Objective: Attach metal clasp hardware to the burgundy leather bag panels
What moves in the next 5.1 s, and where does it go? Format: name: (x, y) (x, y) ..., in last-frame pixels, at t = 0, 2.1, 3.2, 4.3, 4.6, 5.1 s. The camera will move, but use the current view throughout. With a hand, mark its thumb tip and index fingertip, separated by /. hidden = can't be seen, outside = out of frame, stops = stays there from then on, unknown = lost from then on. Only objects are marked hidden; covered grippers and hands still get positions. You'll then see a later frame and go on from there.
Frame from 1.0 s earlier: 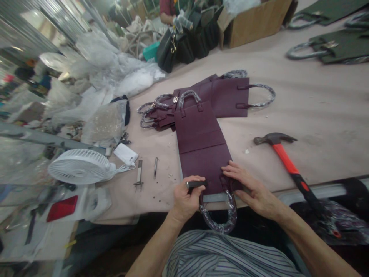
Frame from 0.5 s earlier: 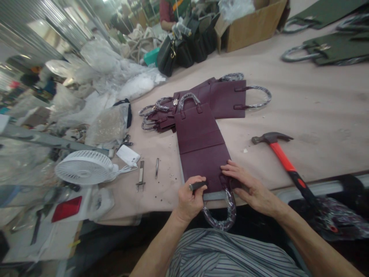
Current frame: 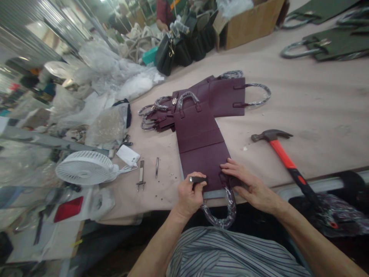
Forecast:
red-handled claw hammer: (284, 158) (236, 194) (273, 166) stops
flat steel chisel punch: (198, 180) (205, 178) (202, 186) (200, 177) (199, 176) (203, 171)
left hand: (202, 180)/(204, 179) (206, 181)/(209, 179) (204, 183)/(208, 182) (204, 178)/(207, 175) (205, 177)/(207, 175) (208, 176)/(211, 175)
right hand: (235, 185)/(222, 171) (264, 214)/(279, 224) (224, 181)/(218, 168) stops

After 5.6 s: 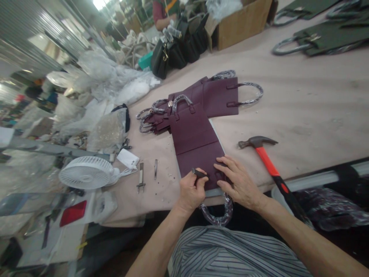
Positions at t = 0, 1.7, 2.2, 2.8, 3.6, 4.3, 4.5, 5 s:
red-handled claw hammer: (268, 162) hidden (257, 153) (262, 157) stops
flat steel chisel punch: (198, 173) (206, 178) (206, 175) (159, 161) (184, 172) (198, 182) (199, 182) (191, 176)
left hand: (204, 177)/(206, 176) (208, 179)/(211, 177) (208, 181)/(210, 176) (165, 161)/(167, 162) (190, 174)/(190, 172) (202, 182)/(204, 179) (203, 181)/(205, 179) (199, 175)/(198, 175)

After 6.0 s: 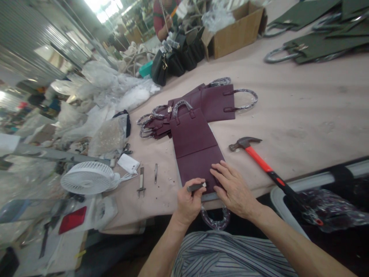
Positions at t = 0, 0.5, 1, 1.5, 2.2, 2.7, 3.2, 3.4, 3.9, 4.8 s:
red-handled claw hammer: (259, 160) (259, 160) (259, 160) (259, 160) (257, 162) (266, 153) (249, 162) (243, 165) (215, 159) (218, 159)
flat steel chisel punch: (197, 187) (196, 185) (198, 187) (200, 180) (202, 178) (206, 176) (207, 176) (208, 176) (208, 186) (188, 181)
left hand: (202, 186)/(202, 183) (201, 184)/(203, 183) (203, 185)/(204, 184) (204, 181)/(207, 180) (205, 181)/(207, 181) (206, 182)/(208, 180) (207, 182)/(209, 180) (208, 182)/(209, 181) (205, 185)/(209, 185) (194, 182)/(196, 181)
right hand: (217, 185)/(209, 171) (217, 185)/(210, 171) (217, 185)/(210, 171) (219, 184)/(213, 170) (265, 175)/(266, 172) (256, 175)/(263, 186) unknown

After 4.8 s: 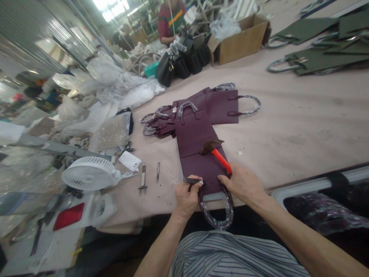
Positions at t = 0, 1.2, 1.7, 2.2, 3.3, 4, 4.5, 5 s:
red-handled claw hammer: (222, 161) (229, 157) (238, 162) (254, 183) (215, 159) stops
flat steel chisel punch: (193, 181) (202, 179) (203, 180) (203, 178) (167, 173) (171, 184) stops
thin round steel punch: (158, 172) (158, 172) (158, 172) (158, 172) (158, 172) (157, 165) (198, 172) (198, 174)
left hand: (198, 182)/(201, 180) (205, 181)/(207, 181) (206, 182)/(207, 183) (206, 182)/(208, 183) (170, 178)/(170, 175) (160, 170)/(159, 172) (204, 173)/(204, 175) (200, 173)/(201, 175)
right hand: (221, 175)/(229, 172) (233, 164)/(236, 175) (256, 188)/(267, 194) (262, 201)/(272, 210) (215, 174)/(224, 170) stops

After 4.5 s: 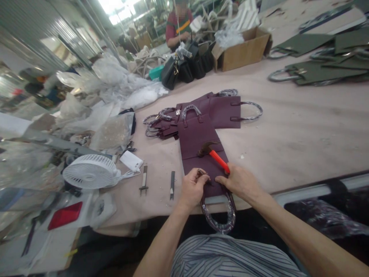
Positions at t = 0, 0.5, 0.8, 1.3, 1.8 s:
red-handled claw hammer: (220, 161) (219, 161) (219, 161) (244, 166) outside
thin round steel punch: (201, 174) (201, 176) (201, 176) (210, 184) (210, 181)
left hand: (207, 175)/(207, 177) (203, 175)/(203, 177) (203, 176)/(205, 178) (211, 185)/(215, 185) (210, 184)/(214, 184)
right hand: (218, 176)/(225, 172) (218, 176)/(225, 172) (218, 176)/(226, 172) (246, 179)/(254, 191) (286, 202)/(286, 209)

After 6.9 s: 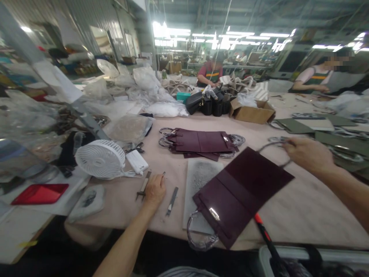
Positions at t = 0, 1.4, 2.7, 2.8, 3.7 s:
two-pronged metal punch: (144, 186) (144, 186) (149, 176) (146, 179) (166, 194)
burgundy leather bag panel with clasp: (238, 194) (208, 181) stops
left hand: (161, 178)/(163, 179) (200, 235)/(198, 213) (154, 188)/(154, 184) (148, 186)/(145, 183) (173, 197)/(169, 195)
right hand: (270, 133)/(276, 143) (230, 220)/(227, 209) (227, 221)/(228, 204) (227, 221)/(228, 204) (208, 217)/(206, 201)

